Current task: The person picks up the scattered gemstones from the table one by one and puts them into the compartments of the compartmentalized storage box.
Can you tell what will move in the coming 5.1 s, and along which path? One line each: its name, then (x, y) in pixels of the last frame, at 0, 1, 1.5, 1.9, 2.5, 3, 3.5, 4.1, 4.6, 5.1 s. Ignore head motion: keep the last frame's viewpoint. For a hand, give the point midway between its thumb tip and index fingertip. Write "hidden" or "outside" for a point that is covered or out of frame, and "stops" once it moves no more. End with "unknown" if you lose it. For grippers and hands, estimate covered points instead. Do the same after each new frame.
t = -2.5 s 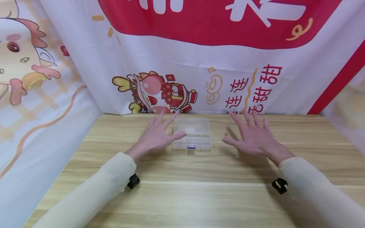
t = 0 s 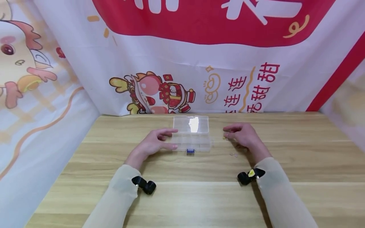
small pale gemstone: (225, 134) (224, 134) (225, 133) (226, 132) (227, 130) (219, 128) (211, 131) (206, 133) stops
right hand: (221, 131) (221, 132) (222, 132) (223, 132) (223, 129) (216, 129) (208, 131) (205, 134) stops

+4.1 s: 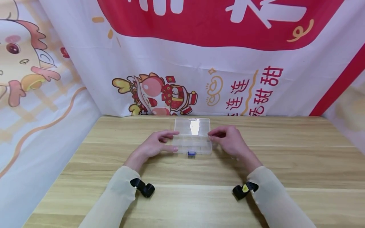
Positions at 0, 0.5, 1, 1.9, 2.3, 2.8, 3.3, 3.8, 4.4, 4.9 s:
right hand: (206, 136) (206, 138) (206, 138) (205, 139) (205, 139) (205, 139) (210, 135) (217, 133) (222, 136) (223, 139)

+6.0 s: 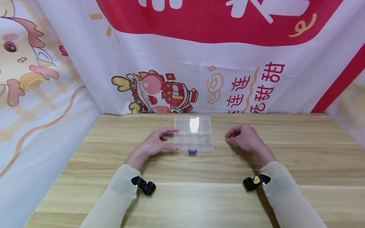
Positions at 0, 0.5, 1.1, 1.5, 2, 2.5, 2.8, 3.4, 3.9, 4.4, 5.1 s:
small yellow gemstone: (226, 138) (222, 136) (217, 131) (215, 129) (211, 128) (204, 132) (201, 133) (199, 134) stops
right hand: (223, 139) (220, 137) (214, 132) (213, 129) (208, 129) (201, 132) (198, 134) (197, 135) stops

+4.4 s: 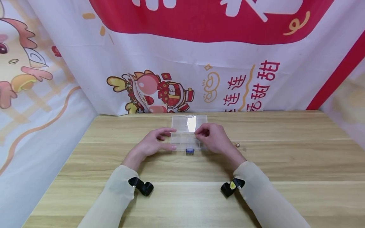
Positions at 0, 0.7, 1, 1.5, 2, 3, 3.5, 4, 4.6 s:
right hand: (193, 135) (193, 136) (193, 136) (193, 136) (192, 136) (193, 136) (193, 136) (193, 135) (205, 133)

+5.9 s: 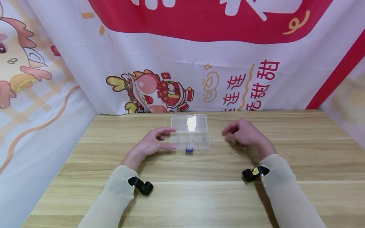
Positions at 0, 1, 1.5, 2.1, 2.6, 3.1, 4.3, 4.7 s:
tiny clear gemstone: (223, 136) (219, 132) (211, 128) (207, 128) (204, 129) (201, 131) (197, 132) (196, 132)
right hand: (221, 136) (217, 133) (209, 128) (206, 128) (203, 130) (199, 131) (195, 133) (194, 133)

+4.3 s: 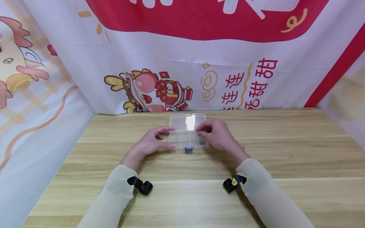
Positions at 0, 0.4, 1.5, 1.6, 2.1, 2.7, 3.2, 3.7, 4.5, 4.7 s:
tiny clear gemstone: (196, 131) (195, 131) (192, 133) (191, 133) (188, 133) (188, 133) (187, 133) (185, 133) hidden hidden
right hand: (194, 132) (193, 132) (190, 134) (190, 134) (187, 135) (186, 134) (185, 134) (184, 134) (189, 131) (196, 129)

